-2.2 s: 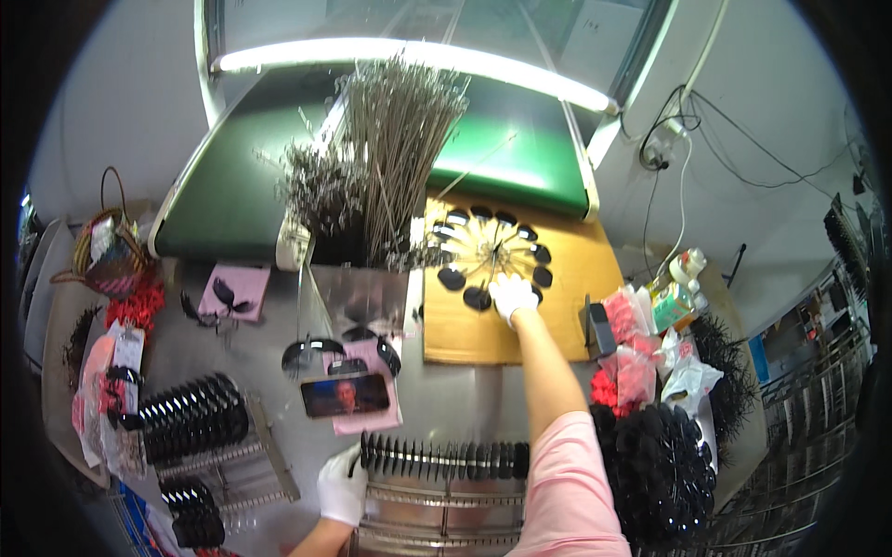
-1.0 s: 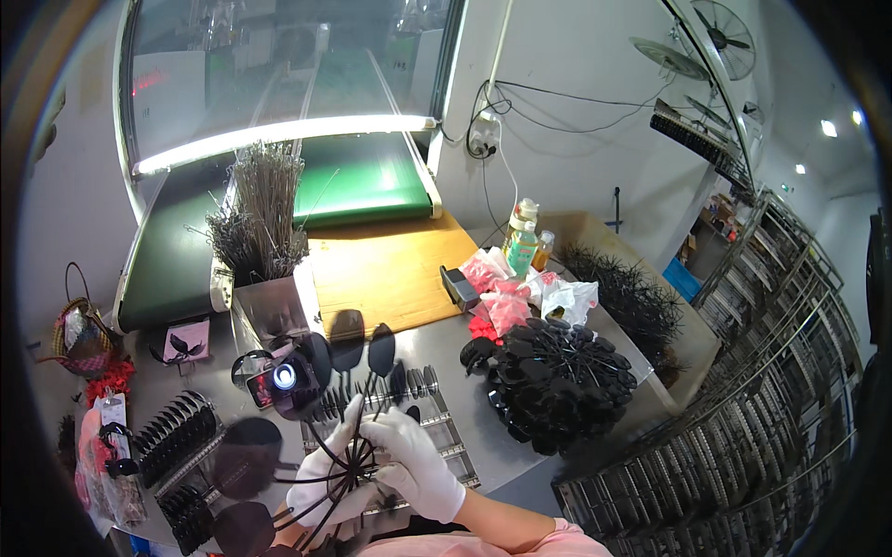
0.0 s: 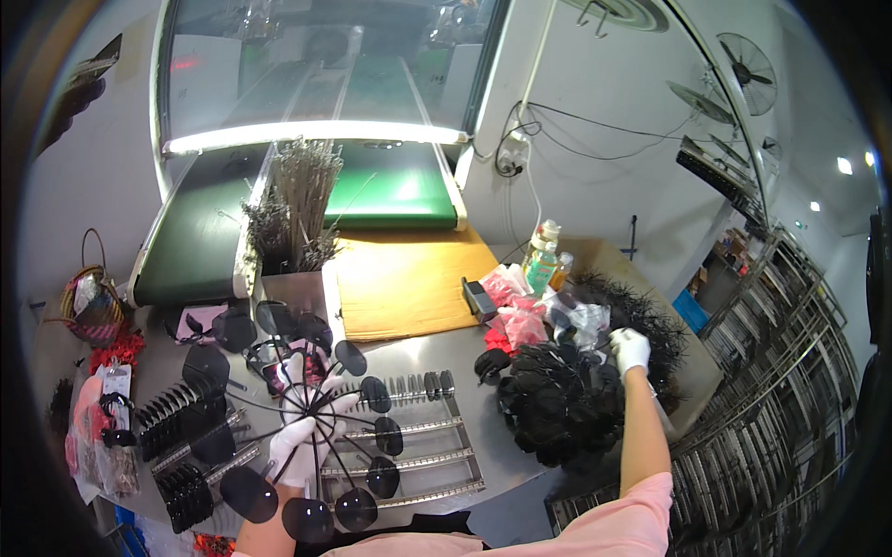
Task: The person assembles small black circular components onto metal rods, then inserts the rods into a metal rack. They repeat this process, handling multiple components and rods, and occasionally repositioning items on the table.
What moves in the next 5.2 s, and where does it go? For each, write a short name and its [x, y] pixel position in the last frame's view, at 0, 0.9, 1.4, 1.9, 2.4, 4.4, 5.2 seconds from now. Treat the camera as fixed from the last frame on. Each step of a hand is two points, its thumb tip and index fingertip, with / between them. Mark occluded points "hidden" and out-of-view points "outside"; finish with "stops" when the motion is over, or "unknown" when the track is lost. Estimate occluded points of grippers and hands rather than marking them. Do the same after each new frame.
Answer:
wheel of dark lenses on black spokes: [309, 414] [346, 429] [392, 401] [430, 413] [400, 384] [408, 379] [431, 416]
wheel of dark lenses on black spokes: [562, 393] [364, 431] [414, 398] [456, 406] [428, 380] [434, 371] [461, 412]
stack of dark lenses: hidden hidden hidden [396, 500] [412, 474] hidden [439, 493]
left hand: [312, 422]/[301, 361] [344, 459]/[374, 394] [394, 430]/[406, 419] [421, 450]/[427, 430] [409, 423]/[430, 389] [444, 405]/[418, 358] [430, 415]/[497, 432]
right hand: [610, 331]/[608, 339] [368, 433]/[367, 423] [403, 473]/[390, 492] [387, 505]/[386, 487] [393, 482]/[401, 459] [409, 410]/[405, 392] [431, 507]/[413, 503]

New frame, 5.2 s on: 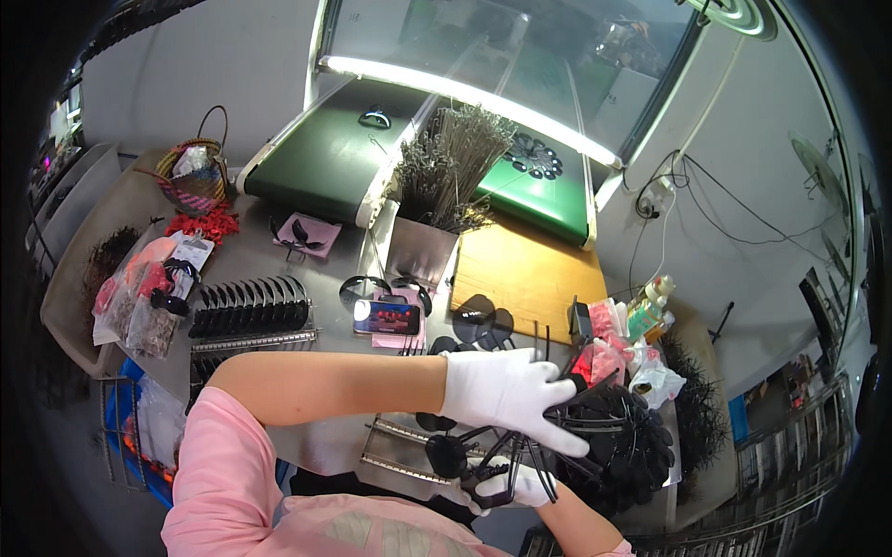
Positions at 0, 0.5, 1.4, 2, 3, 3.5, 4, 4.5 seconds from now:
wheel of dark lenses on black spokes: [527, 415] [518, 391] [496, 378] [492, 370] [506, 386] [509, 410] hidden hidden
wheel of dark lenses on black spokes: [531, 419] [522, 395] [500, 381] [496, 372] [510, 389] [513, 413] hidden hidden
stack of dark lenses: [488, 486] [454, 467] [452, 442] [456, 432] [434, 454] [472, 432] [521, 401] [609, 328]
left hand: [525, 413]/[578, 452] [503, 390]/[570, 410] [485, 404]/[537, 336] [485, 401]/[499, 316] [510, 417]/[520, 330] [495, 427]/[522, 358] [519, 239]/[531, 209] [569, 310]/[546, 343]
right hand: [474, 496]/[458, 486] [462, 466]/[427, 444] [430, 449]/[447, 422] [431, 440]/[457, 406] [425, 453]/[419, 439] [423, 455]/[422, 428] [496, 411]/[523, 377] [589, 318]/[635, 275]

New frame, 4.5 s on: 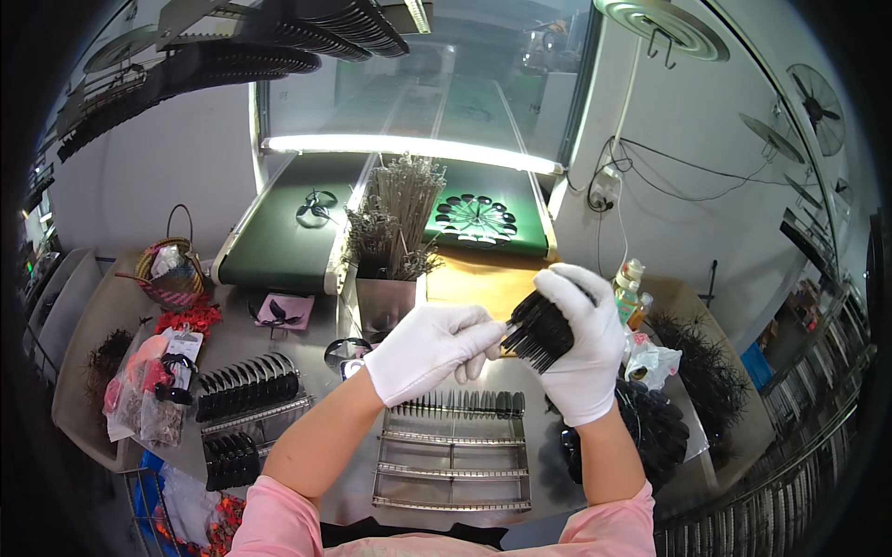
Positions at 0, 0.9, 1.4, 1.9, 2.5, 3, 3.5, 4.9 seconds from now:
stack of dark lenses: [541, 331] [599, 300] [582, 302] [528, 309] [483, 425] [475, 431] [458, 434] [439, 424]
pair of dark lenses on a sprue: [276, 315] [276, 315] [276, 315] [276, 315] [276, 315] [242, 305] [233, 327] [233, 327]
left hand: [499, 325]/[491, 360] [428, 256]/[428, 299] [442, 262]/[442, 297] [457, 304]/[441, 322] [307, 333]/[302, 325] [225, 309]/[226, 311] [208, 321]/[211, 323] [419, 484]/[436, 500]
right hand: [524, 327]/[546, 277] [550, 296]/[601, 237] [533, 306]/[584, 229] [496, 317]/[523, 236] [465, 439]/[471, 406] [467, 451]/[467, 419] [446, 457]/[451, 422] [435, 445]/[445, 411]

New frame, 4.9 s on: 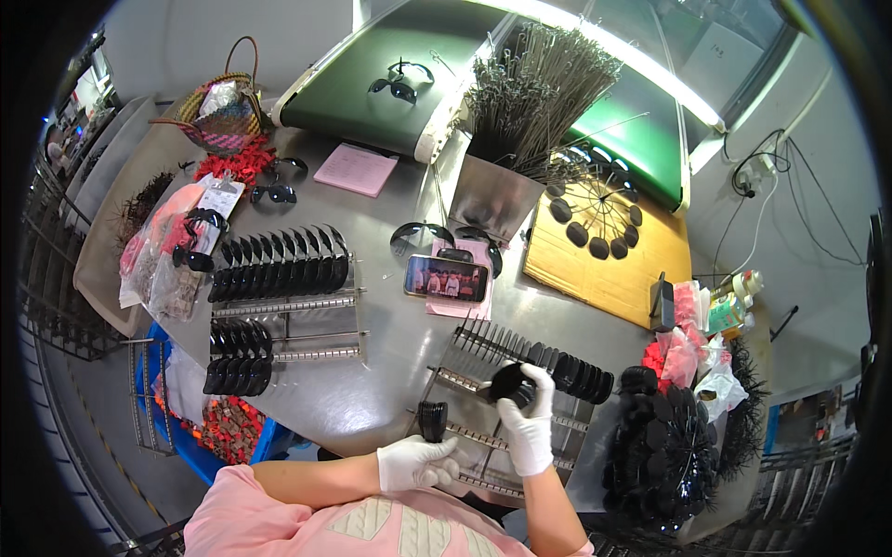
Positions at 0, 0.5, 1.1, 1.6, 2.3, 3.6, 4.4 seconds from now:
stack of dark lenses: [511, 387] [459, 383] [481, 395] [496, 400] [498, 402] [527, 400] [527, 400]
slotted metal lens rack: [509, 415] [509, 415] [509, 415] [509, 415] [509, 415] [506, 419] [527, 449]
thin metal rod: hidden hidden hidden hidden hidden [372, 294] [448, 330]
left hand: [455, 443]/[466, 462] [445, 463]/[460, 449] [443, 453]/[457, 442] [501, 482]/[508, 464] [519, 208]/[538, 171] [309, 226]/[314, 224] [431, 261]/[434, 267]
right hand: [494, 407]/[523, 370] [447, 407]/[446, 383] [502, 439]/[520, 394] [528, 470]/[550, 426] [538, 442]/[540, 417] [494, 498]/[507, 483] [510, 525]/[530, 519]

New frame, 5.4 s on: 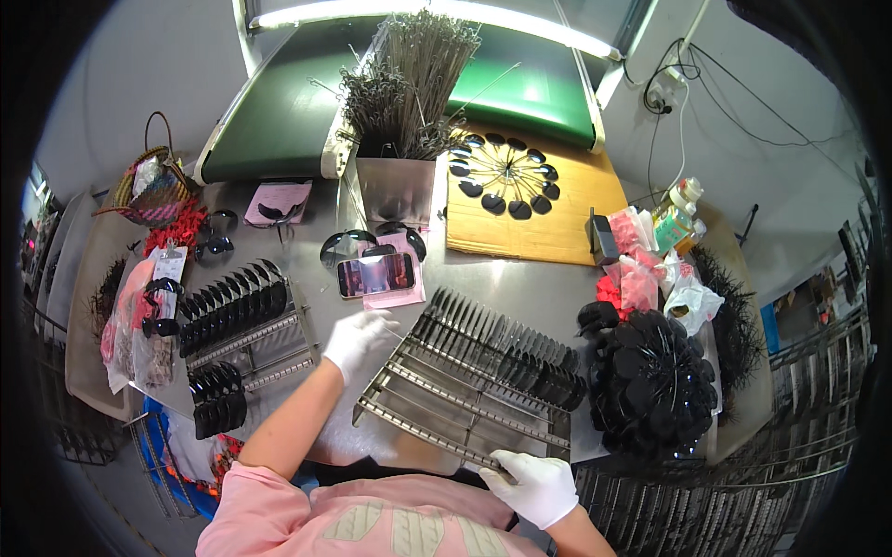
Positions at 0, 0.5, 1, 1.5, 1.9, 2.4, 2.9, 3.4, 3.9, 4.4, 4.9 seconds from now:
pair of dark lenses on a sprue: [276, 216] [276, 216] [276, 216] [276, 216] [276, 216] [157, 285] [163, 312] stops
wheel of dark lenses on black spokes: [505, 173] [505, 173] [505, 173] [504, 172] [519, 204] [561, 208] [586, 241] [594, 318] [465, 397] [455, 414] [547, 370]
left hand: [374, 316]/[379, 308] [390, 363]/[380, 332] [393, 375]/[390, 343] [405, 380]/[398, 347] [297, 256]/[292, 246] [134, 282]/[134, 271] [143, 331]/[142, 325] [137, 317]/[138, 312] [491, 438]/[474, 309] [462, 430]/[489, 360] [533, 352]/[548, 316]
right hand: [487, 474]/[498, 463] [499, 420]/[506, 395] [546, 368]/[563, 326] [503, 201]/[511, 200] [525, 217]/[536, 213] [573, 231]/[579, 220] [601, 263]/[602, 250] [600, 347]/[616, 315] [463, 426]/[480, 373] [460, 419]/[473, 382] [669, 354]/[680, 344]

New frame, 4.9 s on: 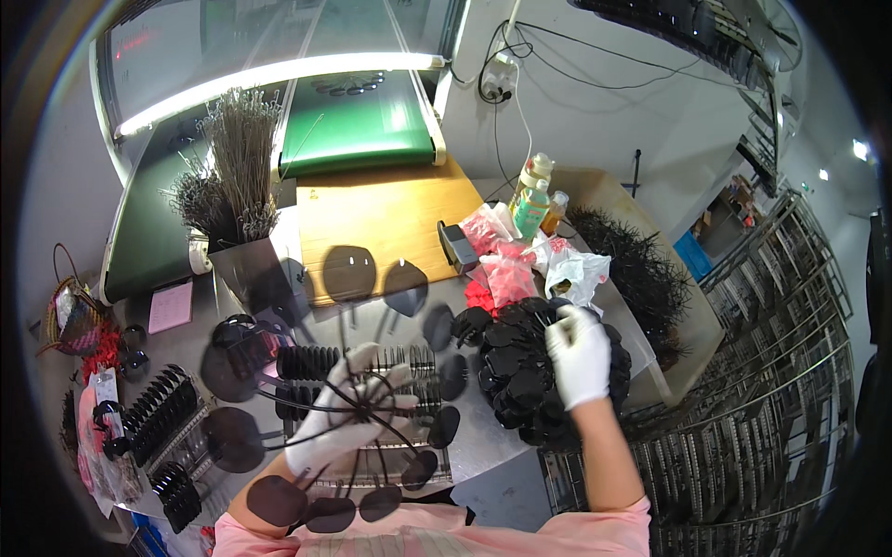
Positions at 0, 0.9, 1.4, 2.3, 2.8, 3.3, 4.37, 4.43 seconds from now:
wheel of dark lenses on black spokes: [360, 408] [275, 417] [258, 457] [278, 436] [321, 432] [334, 439] [265, 324] [274, 346]
wheel of dark lenses on black spokes: [555, 365] [465, 365] [314, 433] [317, 411] [382, 392] [389, 403] [293, 314] [308, 332]
left hand: [361, 392]/[373, 353] [275, 417]/[296, 343] [275, 457]/[299, 366] [334, 441]/[313, 368] [381, 432]/[409, 427] [391, 442]/[380, 373] [337, 368]/[307, 273] [346, 379]/[313, 285]
right hand: [544, 339]/[555, 325] [502, 346]/[495, 350] [328, 439]/[321, 429] [342, 404]/[332, 396] [361, 478]/[348, 474] [331, 460]/[331, 424] [344, 399]/[341, 368] [349, 403]/[328, 384]

